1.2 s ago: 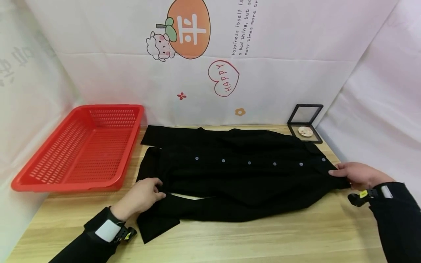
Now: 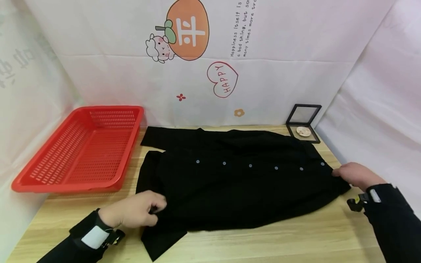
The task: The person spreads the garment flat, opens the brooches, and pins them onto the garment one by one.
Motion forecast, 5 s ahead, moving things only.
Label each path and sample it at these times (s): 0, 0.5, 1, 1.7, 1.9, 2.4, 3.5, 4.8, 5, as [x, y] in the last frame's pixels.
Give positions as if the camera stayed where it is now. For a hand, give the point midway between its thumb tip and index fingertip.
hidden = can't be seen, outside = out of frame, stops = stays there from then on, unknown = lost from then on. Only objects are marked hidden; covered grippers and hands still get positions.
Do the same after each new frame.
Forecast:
black button-up shirt: [241, 177] [239, 177] [236, 179] [236, 181] [236, 181] [236, 180] [229, 179] stops
left hand: [158, 211] [161, 212] [177, 234] [180, 244] [179, 252] [178, 238] [173, 248] [156, 179] [156, 176]

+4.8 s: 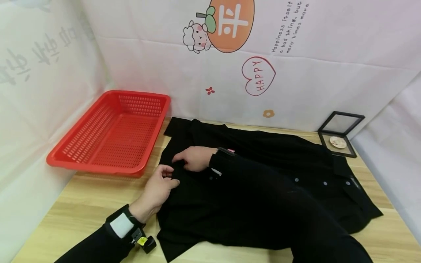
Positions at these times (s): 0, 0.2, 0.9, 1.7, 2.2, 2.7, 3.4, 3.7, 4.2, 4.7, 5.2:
black button-up shirt: [258, 186] [257, 186] [256, 188] [256, 186] [260, 187] [261, 187] [266, 191] [264, 190] [261, 189] [270, 193] [272, 193]
left hand: [180, 174] [180, 172] [174, 166] [179, 206] [181, 205] [195, 261] [216, 224] outside outside [220, 195] [224, 189]
right hand: [183, 165] [186, 164] [208, 171] [362, 196] unknown

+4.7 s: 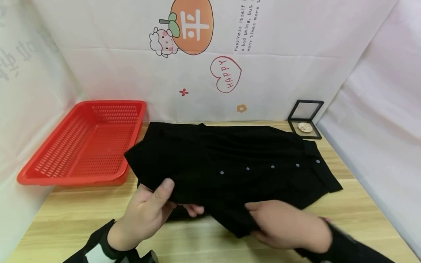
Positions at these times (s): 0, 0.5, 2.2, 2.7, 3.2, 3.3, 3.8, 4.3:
right hand: [257, 231] [337, 229] [283, 248] unknown

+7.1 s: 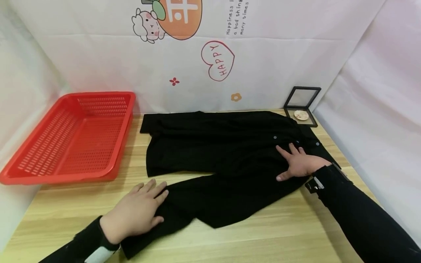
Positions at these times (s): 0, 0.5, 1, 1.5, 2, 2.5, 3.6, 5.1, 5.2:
black button-up shirt: [234, 155] [234, 156] [235, 155] [237, 154] [236, 154] [236, 156] [235, 167] stops
left hand: [171, 208] [176, 167] [168, 146] [171, 127] [171, 123] [170, 131] [159, 195] [161, 213] [169, 211]
right hand: [281, 162] [294, 176] [300, 167] [284, 170] [285, 170] [274, 168] [298, 184] [324, 180] [321, 178]

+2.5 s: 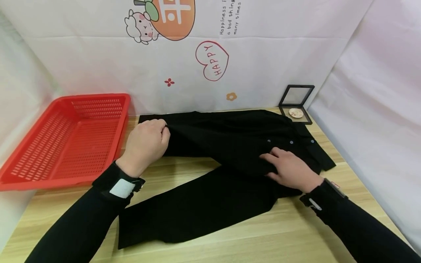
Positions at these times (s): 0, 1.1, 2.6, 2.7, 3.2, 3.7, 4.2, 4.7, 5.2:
black button-up shirt: [232, 155] [231, 166] stops
left hand: [166, 132] [156, 196] [158, 214] [166, 212] [165, 226] [161, 216] [151, 204] [156, 217] [156, 211]
right hand: [269, 166] [293, 181] [319, 177] [316, 175] [315, 168] [315, 185] [320, 193] [296, 197] [287, 208]

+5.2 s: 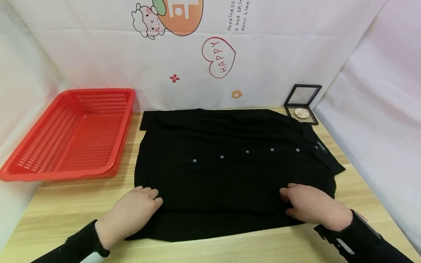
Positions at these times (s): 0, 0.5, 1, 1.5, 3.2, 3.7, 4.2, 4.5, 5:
left hand: [159, 208] [164, 211] [173, 189] [167, 126] [188, 148] [185, 196] [177, 222] [170, 216] [167, 224]
right hand: [290, 209] [289, 208] [289, 208] [315, 142] [327, 152] [342, 170] [317, 179] [284, 219] [289, 220]

